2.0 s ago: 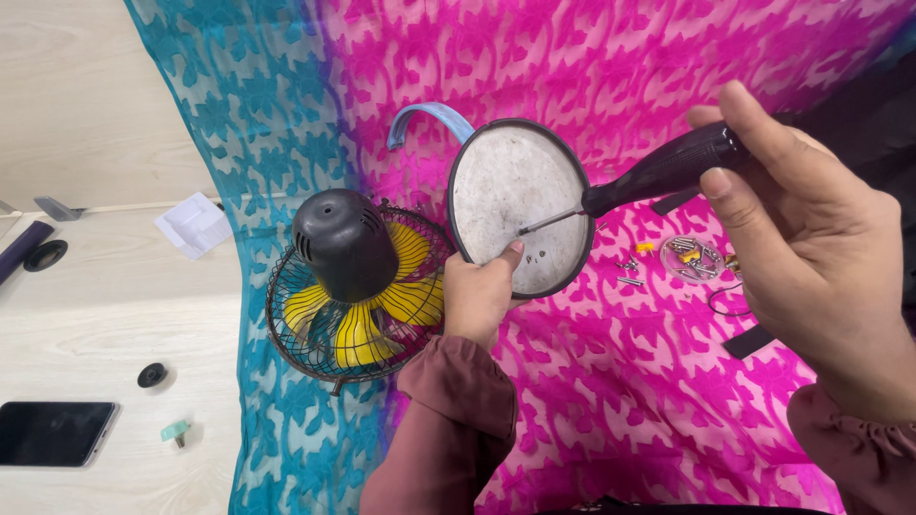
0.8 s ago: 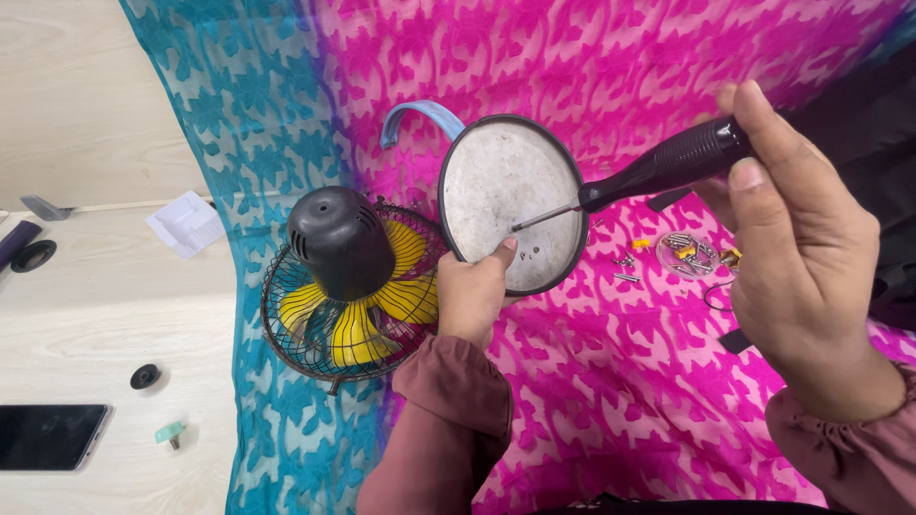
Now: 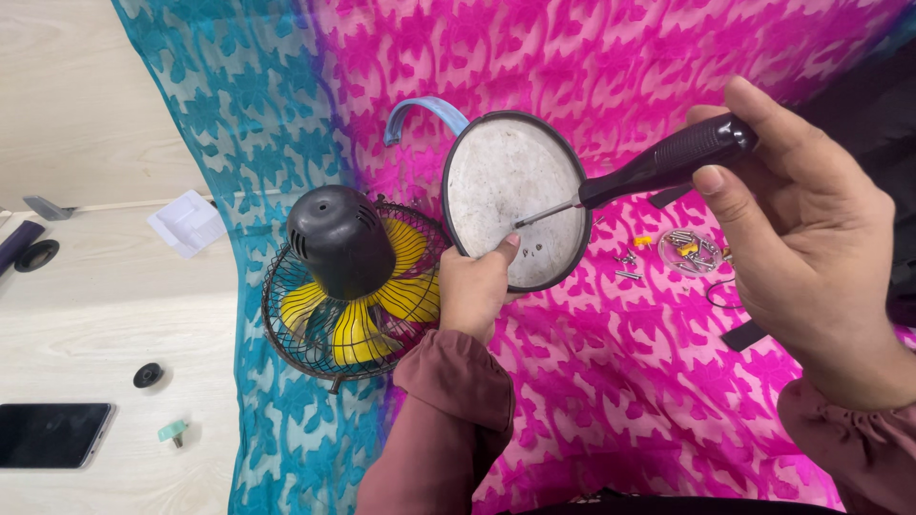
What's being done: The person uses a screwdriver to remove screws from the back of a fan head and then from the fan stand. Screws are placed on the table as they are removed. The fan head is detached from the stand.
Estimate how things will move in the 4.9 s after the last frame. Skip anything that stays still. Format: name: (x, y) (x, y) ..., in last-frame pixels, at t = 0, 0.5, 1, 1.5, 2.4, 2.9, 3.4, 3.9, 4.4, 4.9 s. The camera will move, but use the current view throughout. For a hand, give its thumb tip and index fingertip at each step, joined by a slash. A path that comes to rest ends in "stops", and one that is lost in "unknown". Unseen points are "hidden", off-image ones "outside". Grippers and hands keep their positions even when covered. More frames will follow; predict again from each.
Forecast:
black-handled screwdriver: (644, 170) (649, 163) (656, 169) (656, 172) (662, 196) (725, 167) (669, 189) (660, 192) (650, 182) (639, 169)
blue fan stand with round base and curved arm: (512, 199) (520, 200) (529, 203) (522, 201) (526, 205) (495, 192) (500, 195) (503, 195) (506, 197) (512, 197)
left hand: (515, 238)/(511, 227) (522, 234)/(521, 228) (525, 239)/(521, 231) (521, 240)/(517, 233) (521, 239)/(516, 229) (498, 230)/(494, 226) (501, 235)/(495, 227) (504, 232)/(502, 229) (510, 233)/(506, 228) (516, 234)/(511, 229)
right hand: (709, 181)/(733, 100) (716, 150)/(734, 69) (704, 150)/(739, 80) (699, 164)/(728, 94) (682, 205)/(729, 143) (767, 189)/(833, 132) (704, 198)/(761, 149) (694, 201)/(745, 143) (673, 189)/(710, 77) (662, 178)/(677, 125)

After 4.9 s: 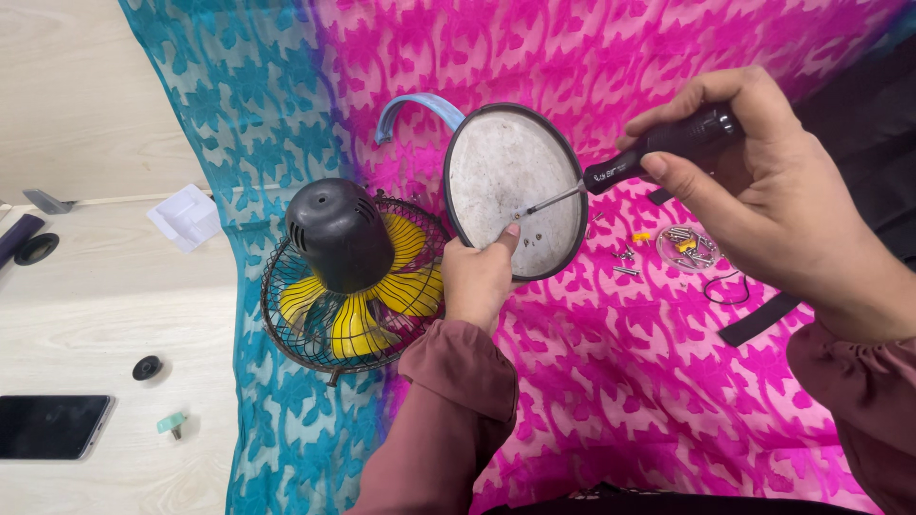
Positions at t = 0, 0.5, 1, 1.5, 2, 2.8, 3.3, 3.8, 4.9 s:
black-handled screwdriver: (637, 157) (652, 158) (832, 99) (735, 181) (734, 186) (714, 205) (698, 222) (691, 223) (697, 195)
blue fan stand with round base and curved arm: (511, 189) (517, 192) (502, 135) (502, 155) (494, 156) (495, 163) (498, 162) (499, 157) (499, 172)
left hand: (515, 226)/(510, 222) (518, 226)/(513, 221) (507, 181)/(502, 175) (514, 197)/(508, 189) (511, 197)/(500, 192) (510, 202)/(499, 198) (512, 206)/(500, 211) (513, 205)/(505, 214) (513, 217)/(502, 226)
right hand: (660, 166)/(675, 112) (678, 145)/(706, 83) (901, 85)/(875, 77) (795, 169)/(780, 139) (782, 177)/(844, 146) (747, 204)/(828, 172) (692, 230)/(758, 192) (682, 230)/(770, 192) (720, 191)/(783, 151)

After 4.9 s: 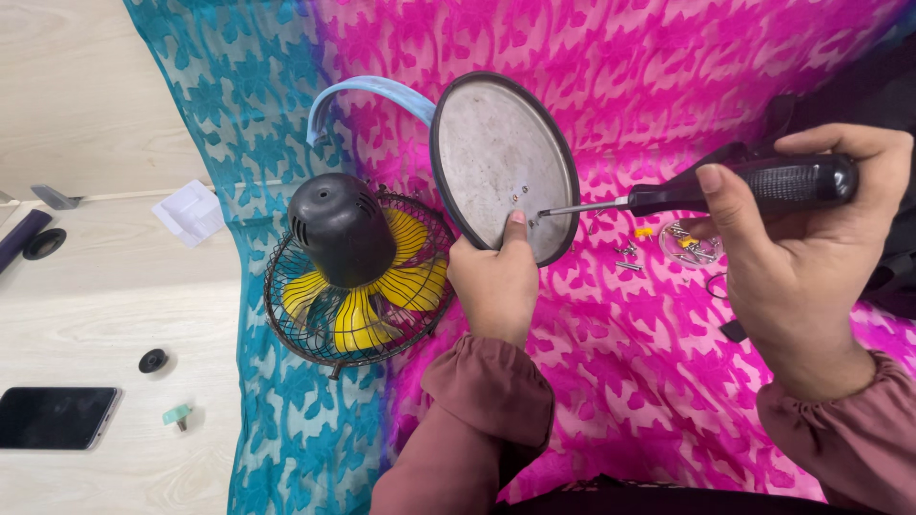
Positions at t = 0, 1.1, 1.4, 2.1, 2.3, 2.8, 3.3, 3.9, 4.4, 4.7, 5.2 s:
black-handled screwdriver: (701, 190) (671, 173) (684, 178) (664, 176) (672, 179) (671, 178) (671, 174) (651, 179) (678, 179) (758, 137) (743, 177)
blue fan stand with round base and curved arm: (501, 167) (488, 171) (500, 174) (491, 178) (498, 179) (498, 181) (500, 180) (493, 180) (501, 178) (497, 170) (513, 151)
left hand: (515, 213)/(504, 222) (504, 213)/(490, 224) (515, 220)/(506, 228) (507, 220)/(493, 228) (513, 224)/(501, 234) (512, 222)/(499, 228) (512, 223)/(499, 229) (507, 222)/(495, 225) (514, 225)/(505, 229) (512, 216)/(499, 218) (524, 211)/(520, 210)
right hand: (725, 186)/(790, 145) (723, 185)/(801, 63) (717, 173)/(766, 82) (718, 186)/(767, 93) (711, 167)/(746, 97) (741, 157)/(776, 58) (769, 166)/(802, 70) (709, 197)/(746, 101) (705, 179)/(764, 111) (878, 129)/(812, 124) (802, 136)/(838, 111)

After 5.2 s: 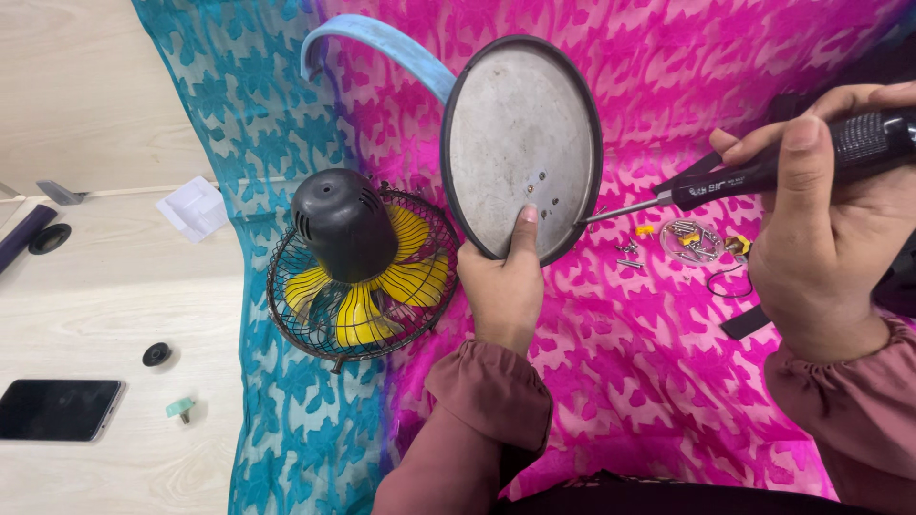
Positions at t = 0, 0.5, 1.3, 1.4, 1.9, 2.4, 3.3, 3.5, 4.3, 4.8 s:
black-handled screwdriver: (751, 175) (763, 184) (677, 286) (678, 286) (695, 292) (713, 319) (647, 308) (643, 307) (667, 295) (685, 283)
blue fan stand with round base and curved arm: (518, 147) (514, 148) (531, 154) (540, 152) (595, 144) (527, 150) (543, 263) (548, 262) (559, 225) (556, 227)
left hand: (528, 207)/(524, 207) (528, 207)/(516, 200) (538, 216)/(524, 192) (543, 217)/(532, 195) (585, 222)/(580, 200) (521, 233)/(530, 204) (475, 260)/(476, 236) (470, 262)/(440, 231) (606, 250)/(566, 254) (589, 229)/(554, 232)
right hand: (812, 133)/(849, 109) (830, 145)/(880, 116) (623, 191)/(615, 185) (615, 202)/(620, 202) (618, 190)/(639, 214) (684, 181)/(656, 230) (656, 226)/(664, 225) (651, 237)/(666, 225) (682, 195)/(675, 197) (665, 203)/(655, 183)

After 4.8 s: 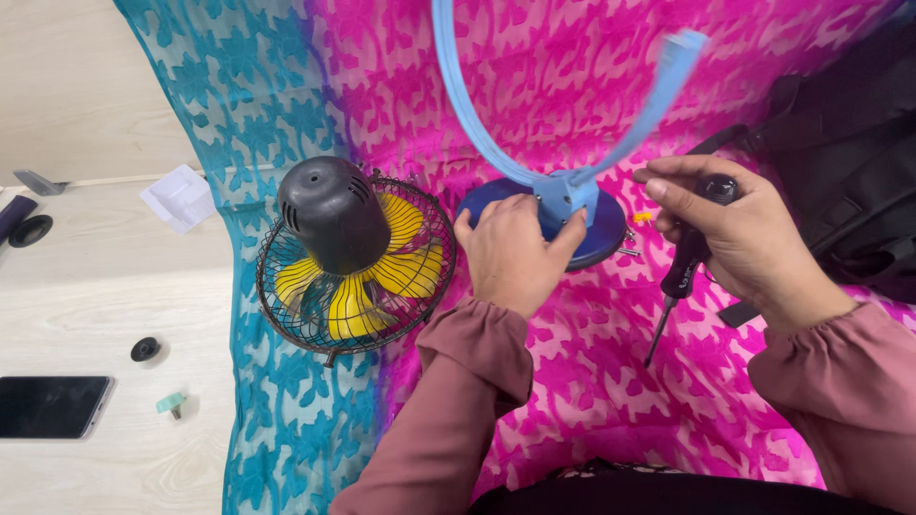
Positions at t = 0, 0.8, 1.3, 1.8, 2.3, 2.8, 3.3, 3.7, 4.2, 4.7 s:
black-handled screwdriver: (681, 270) (661, 289) (667, 288) (703, 285) (692, 299) (681, 266) (678, 253) (667, 278) (669, 285) (665, 294)
blue fan stand with round base and curved arm: (551, 215) (604, 187) (591, 188) (577, 188) (585, 189) (590, 203) (586, 188) (621, 182) (604, 206) (606, 190)
left hand: (585, 216)/(550, 219) (561, 218)/(573, 199) (605, 195)/(586, 176) (585, 232)/(567, 190) (618, 233)/(586, 195) (604, 195)/(560, 163) (598, 189)/(565, 171) (522, 136)/(466, 123) (554, 146)/(485, 132) (514, 147)/(515, 142)
right hand: (662, 189)/(653, 169) (628, 204)/(624, 204) (656, 181)/(657, 187) (598, 227)/(602, 168) (622, 202)/(624, 169) (642, 198)/(638, 169) (632, 197)/(641, 158) (682, 156)/(669, 154) (660, 180)/(649, 173) (679, 162)/(652, 172)

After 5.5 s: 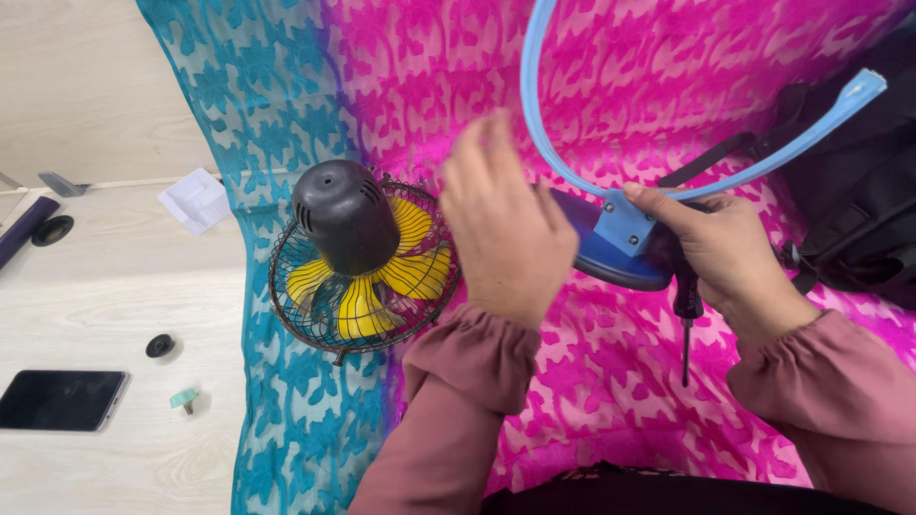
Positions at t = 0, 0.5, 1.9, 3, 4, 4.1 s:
black-handled screwdriver: (687, 298) (700, 288) (663, 285) (638, 291) stops
blue fan stand with round base and curved arm: (608, 232) (578, 209) (532, 289) (521, 296) (577, 221) (575, 221)
silver screw: hidden hidden hidden (636, 265) (583, 183) (575, 182)
left hand: (546, 190)/(496, 122) (642, 251)/(579, 159) (520, 302)/(498, 267) (524, 320)/(506, 287) (555, 209)/(556, 198) (554, 210)/(556, 197)
right hand: (647, 192)/(639, 206) (623, 211)/(623, 204) (739, 296)/(709, 290) (641, 274)/(650, 267) (616, 192)/(601, 174) (607, 193)/(596, 175)

